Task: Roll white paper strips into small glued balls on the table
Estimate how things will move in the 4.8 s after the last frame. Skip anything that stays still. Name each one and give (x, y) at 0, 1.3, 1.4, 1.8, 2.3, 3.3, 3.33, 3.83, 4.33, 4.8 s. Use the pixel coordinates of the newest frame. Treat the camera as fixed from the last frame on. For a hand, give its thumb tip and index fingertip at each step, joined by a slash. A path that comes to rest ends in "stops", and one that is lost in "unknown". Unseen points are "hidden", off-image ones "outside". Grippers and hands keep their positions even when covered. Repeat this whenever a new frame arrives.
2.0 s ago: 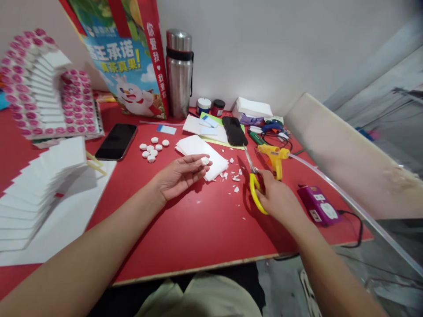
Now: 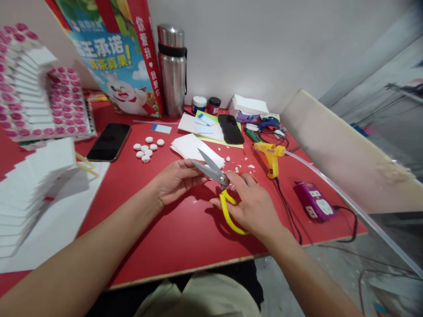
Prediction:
scissors with yellow and red handles: (225, 186) (236, 186) (233, 186) (231, 186) (232, 187) (245, 173) stops
small white paper ball: hidden (208, 166) (206, 164) (205, 164) (207, 166) (207, 169) (208, 170) (202, 167) (177, 165) (156, 163)
left hand: (205, 172)/(206, 165) (205, 170)/(207, 162) (206, 171)/(208, 163) (207, 170)/(209, 162) (206, 169)/(205, 162) (211, 173)/(216, 166) (211, 173)/(216, 167) (199, 167)/(204, 164) (135, 162)/(135, 166) (144, 155)/(138, 152)
right hand: (216, 196)/(225, 172) (220, 201)/(232, 176) (216, 204)/(230, 176) (216, 202)/(229, 176) (219, 201)/(229, 178) (212, 172)/(214, 174) (208, 171)/(211, 176) (206, 164)/(208, 176) (190, 180)/(186, 162) (151, 215)/(166, 177)

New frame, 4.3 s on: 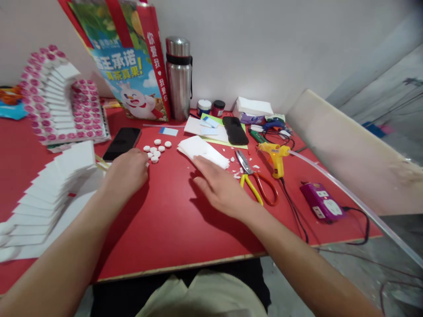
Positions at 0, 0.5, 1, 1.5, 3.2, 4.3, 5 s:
small white paper ball: (183, 165) (164, 164) (145, 162) stops
stack of white paper sheets: (203, 152) (203, 152) (203, 152) (201, 150) (192, 154) (191, 146) (191, 146)
white paper strip: hidden hidden hidden hidden (192, 153) (214, 157) (210, 184)
left hand: (145, 163)/(145, 167) (152, 157)/(147, 154) (187, 160)/(195, 147) unknown
right hand: (195, 179)/(191, 162) (159, 213)/(172, 177) (223, 198)/(223, 182) (206, 163)/(206, 160) (194, 165)/(197, 160) (232, 148)/(235, 147) (207, 172)/(212, 175)

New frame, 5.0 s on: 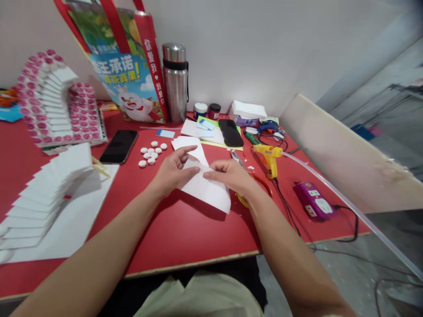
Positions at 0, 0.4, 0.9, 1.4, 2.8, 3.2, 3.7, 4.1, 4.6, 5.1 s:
white paper strip: (206, 184) (210, 180) (216, 173) (215, 178) (207, 182) (208, 175) (210, 178) (208, 180) (209, 176) (211, 177)
left hand: (201, 168)/(196, 147) (197, 162)/(195, 163) (192, 164)/(197, 160) (194, 151)/(206, 168) (194, 152)/(198, 166) (199, 160)/(199, 161) (195, 160)/(200, 158) (194, 160)/(199, 158) (196, 160)/(200, 159) (191, 159)/(198, 157)
right hand: (203, 173)/(208, 176) (210, 168)/(207, 163) (220, 162)/(217, 159) (221, 163)/(218, 163) (209, 168)/(202, 163) (214, 160)/(207, 156) (216, 162)/(210, 161) (214, 164)/(208, 163) (214, 164)/(209, 156) (216, 161)/(211, 159)

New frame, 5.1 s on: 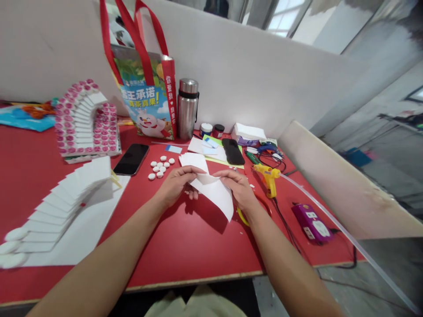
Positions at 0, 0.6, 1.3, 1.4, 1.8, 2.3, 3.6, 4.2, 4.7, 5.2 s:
white paper strip: (214, 193) (213, 194) (215, 196) (216, 196) (217, 192) (213, 188) (219, 207) (204, 184) (216, 200) (228, 203)
left hand: (198, 175)/(203, 174) (203, 174)/(206, 175) (209, 182)/(207, 182) (206, 181)/(207, 180) (201, 178)/(204, 178) (197, 175)/(198, 172) (199, 184)/(201, 184) (182, 170)/(184, 169) (203, 187)/(202, 184) (204, 186)/(204, 188)
right hand: (220, 179)/(215, 176) (219, 181)/(213, 183) (212, 185)/(211, 183) (213, 184)/(212, 179) (219, 184)/(216, 180) (231, 173)/(230, 172) (214, 169)/(208, 178) (230, 181)/(223, 179) (196, 190)/(204, 198) (206, 186)/(207, 197)

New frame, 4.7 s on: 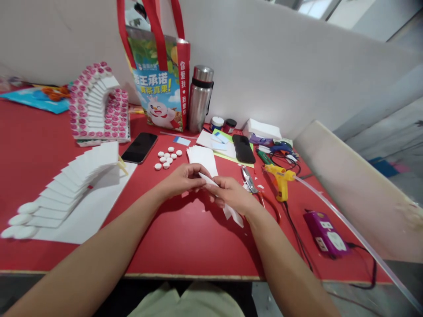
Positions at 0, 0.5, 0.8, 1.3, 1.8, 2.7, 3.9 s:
white paper strip: (222, 197) (235, 202) (233, 201) (241, 210) (235, 206) (221, 189) (219, 184)
left hand: (209, 183)/(209, 179) (211, 182)/(210, 183) (215, 183)/(210, 183) (211, 186)/(211, 192) (213, 189)/(210, 191) (214, 188)/(210, 195) (214, 178)/(209, 188)
right hand: (202, 184)/(209, 194) (213, 182)/(213, 193) (210, 181)/(213, 191) (213, 185)/(216, 194) (216, 184)/(220, 191) (215, 190)/(219, 196) (214, 181)/(215, 186)

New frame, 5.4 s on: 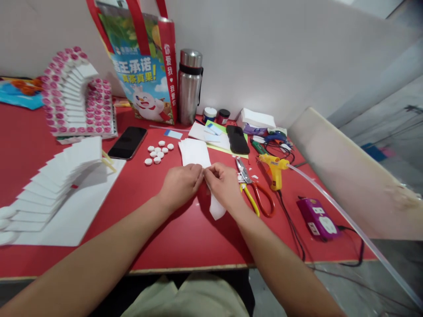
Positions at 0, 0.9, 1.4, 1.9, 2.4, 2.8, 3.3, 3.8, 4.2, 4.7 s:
white paper strip: (215, 203) (216, 201) (218, 202) (220, 200) (218, 199) (214, 194) (218, 195) (218, 191) (218, 194) (221, 195)
left hand: (201, 172)/(196, 179) (203, 169)/(202, 174) (201, 174)/(205, 166) (207, 171)/(213, 172) (205, 168)/(209, 175) (204, 167)/(208, 171) (202, 167)/(207, 171) (202, 166)/(206, 169) (205, 171)/(208, 176) (203, 171)/(206, 175)
right hand: (205, 171)/(206, 179) (206, 167)/(208, 174) (206, 168)/(206, 176) (209, 166)/(211, 172) (205, 166)/(205, 172) (209, 161)/(207, 169) (206, 167)/(208, 170) (209, 163)/(208, 170) (208, 173)/(211, 174) (205, 171)/(208, 174)

